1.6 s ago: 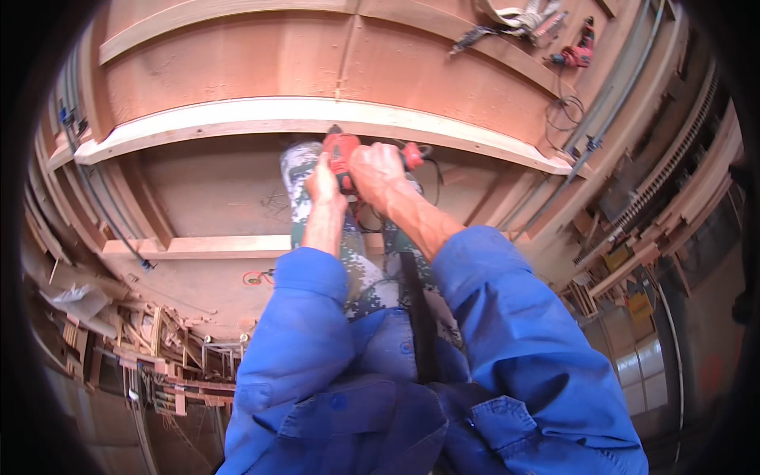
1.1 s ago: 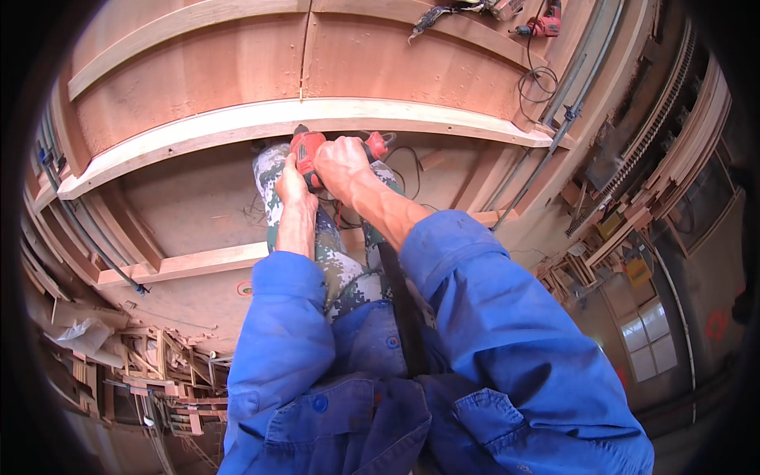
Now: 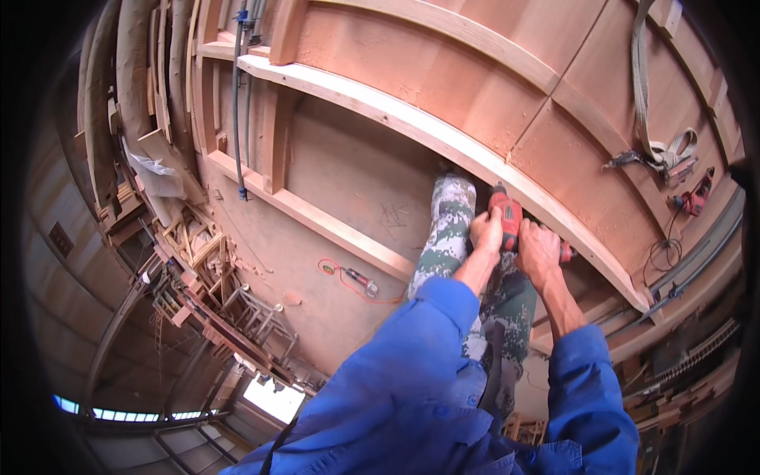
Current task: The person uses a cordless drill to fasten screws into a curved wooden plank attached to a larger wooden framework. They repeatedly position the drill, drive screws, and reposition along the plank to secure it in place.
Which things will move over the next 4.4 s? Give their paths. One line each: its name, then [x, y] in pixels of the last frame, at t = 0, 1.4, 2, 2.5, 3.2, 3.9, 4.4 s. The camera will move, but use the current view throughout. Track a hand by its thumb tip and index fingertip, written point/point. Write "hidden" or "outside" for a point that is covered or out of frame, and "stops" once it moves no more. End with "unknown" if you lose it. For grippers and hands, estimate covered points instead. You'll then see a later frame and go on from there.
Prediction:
left hand: [498, 211]/[503, 224] [492, 203]/[500, 210] [491, 203]/[500, 209] [492, 205]/[500, 210] [491, 213]/[501, 218] [494, 202]/[504, 210] [493, 203]/[503, 208]
right hand: [528, 255]/[531, 237] [522, 240]/[526, 226] [520, 239]/[524, 225] [523, 240]/[526, 227] [523, 253]/[526, 238] [527, 231]/[528, 222] [527, 234]/[528, 224]

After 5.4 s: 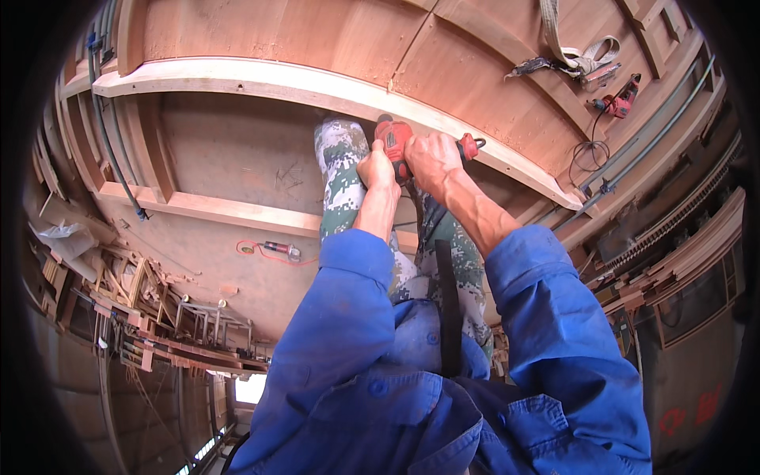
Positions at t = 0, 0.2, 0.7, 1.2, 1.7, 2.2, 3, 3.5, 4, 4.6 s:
red electric drill: [397, 144] [397, 142] [396, 160] [394, 141] [397, 144] [396, 142] [396, 140] [390, 139] [394, 140] [430, 252]
left hand: [378, 140]/[390, 144] [380, 138]/[391, 143] [378, 155]/[393, 154] [375, 139]/[387, 141] [378, 139]/[391, 141] [379, 140]/[390, 143] [376, 138]/[384, 140] [372, 136]/[383, 140] [374, 137]/[384, 139] [412, 237]/[425, 237]
right hand: [423, 167]/[421, 154] [423, 166]/[422, 153] [430, 188]/[426, 172] [418, 164]/[418, 154] [424, 164]/[423, 155] [420, 166]/[420, 158] [422, 163]/[420, 152] [415, 161]/[416, 157] [415, 160]/[416, 155] [465, 286]/[464, 251]

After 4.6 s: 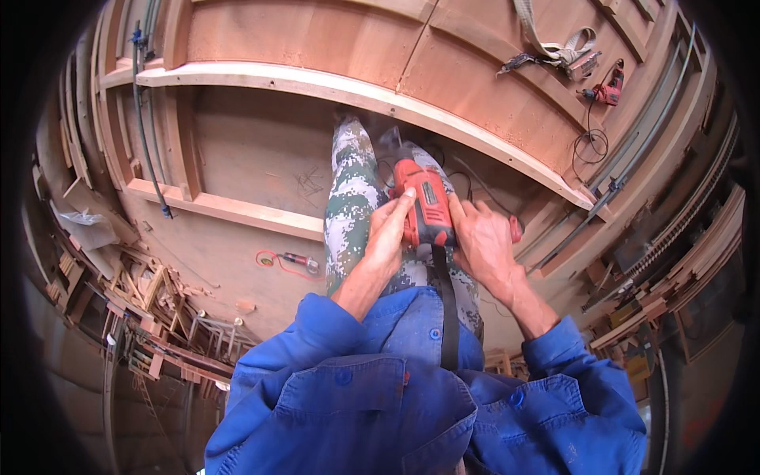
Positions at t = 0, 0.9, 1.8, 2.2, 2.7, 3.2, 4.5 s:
red electric drill: [427, 207] [512, 238] [524, 196] [517, 187] [514, 178] stops
left hand: [409, 190]/[423, 197] [299, 233]/[293, 231] [534, 198]/[514, 193] [515, 174]/[509, 179] [500, 165]/[496, 168] [496, 169]/[492, 171] [497, 174]/[496, 180]
right hand: [464, 241]/[459, 203] [494, 269]/[504, 257] [519, 227]/[522, 211] [527, 209]/[529, 201] [531, 198]/[530, 193] [528, 195]/[526, 190] [524, 194]/[525, 190]

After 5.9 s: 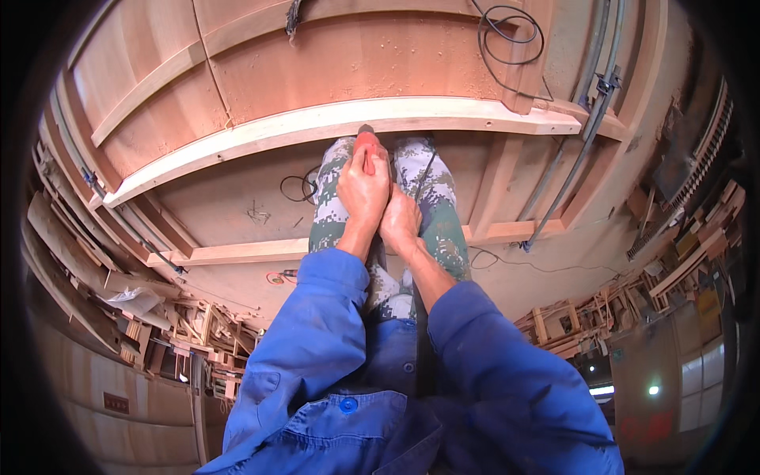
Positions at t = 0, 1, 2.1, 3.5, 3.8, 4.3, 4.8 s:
left hand: [377, 157]/[366, 149] [375, 161]/[369, 149] [373, 149]/[358, 146] [368, 150]/[362, 148] [366, 153]/[360, 153] [362, 148]/[359, 147] [359, 150]/[357, 150]

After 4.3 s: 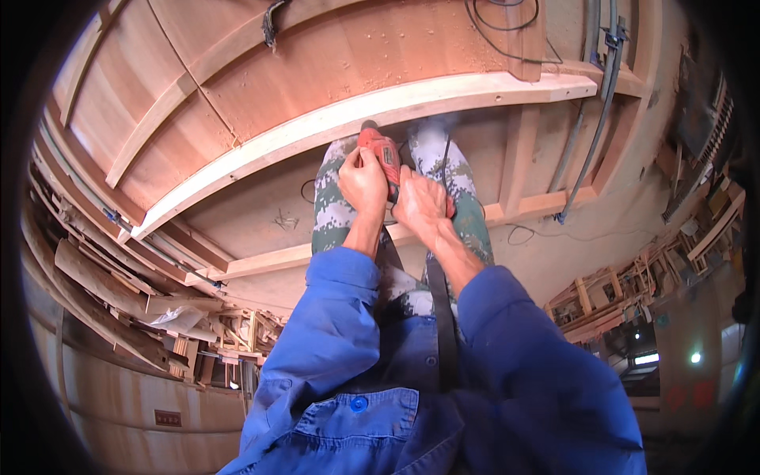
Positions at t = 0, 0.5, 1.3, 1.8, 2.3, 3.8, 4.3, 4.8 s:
right hand: [404, 197]/[407, 182] [404, 195]/[407, 182] [403, 195]/[407, 181] [402, 190]/[407, 176] [402, 189]/[407, 169] [410, 184]/[411, 169] [413, 177]/[414, 162] [413, 175]/[413, 159]

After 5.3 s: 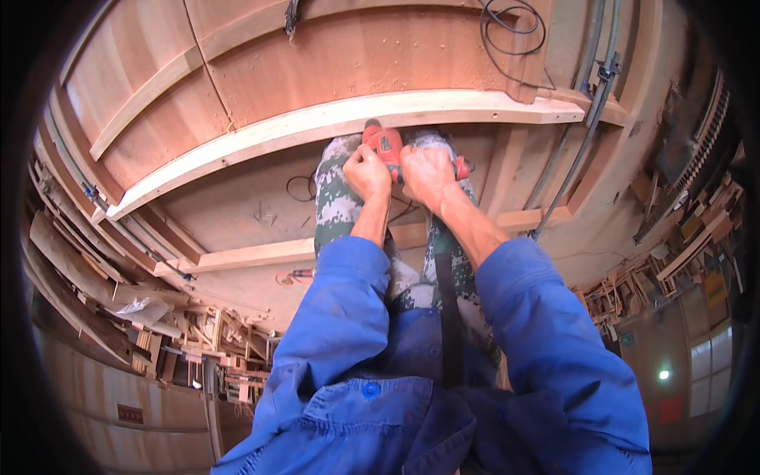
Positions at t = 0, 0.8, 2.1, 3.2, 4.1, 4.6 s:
red electric drill: [385, 150] [467, 247] [511, 162] [507, 149] stops
left hand: [362, 148]/[369, 153] [469, 213]/[467, 210] [504, 139]/[505, 144] [495, 132]/[483, 144] [492, 132]/[482, 144] [501, 132]/[494, 150]
right hand: [412, 176]/[415, 163] [482, 286]/[491, 251] [529, 195]/[529, 180] [532, 170]/[531, 157] stops

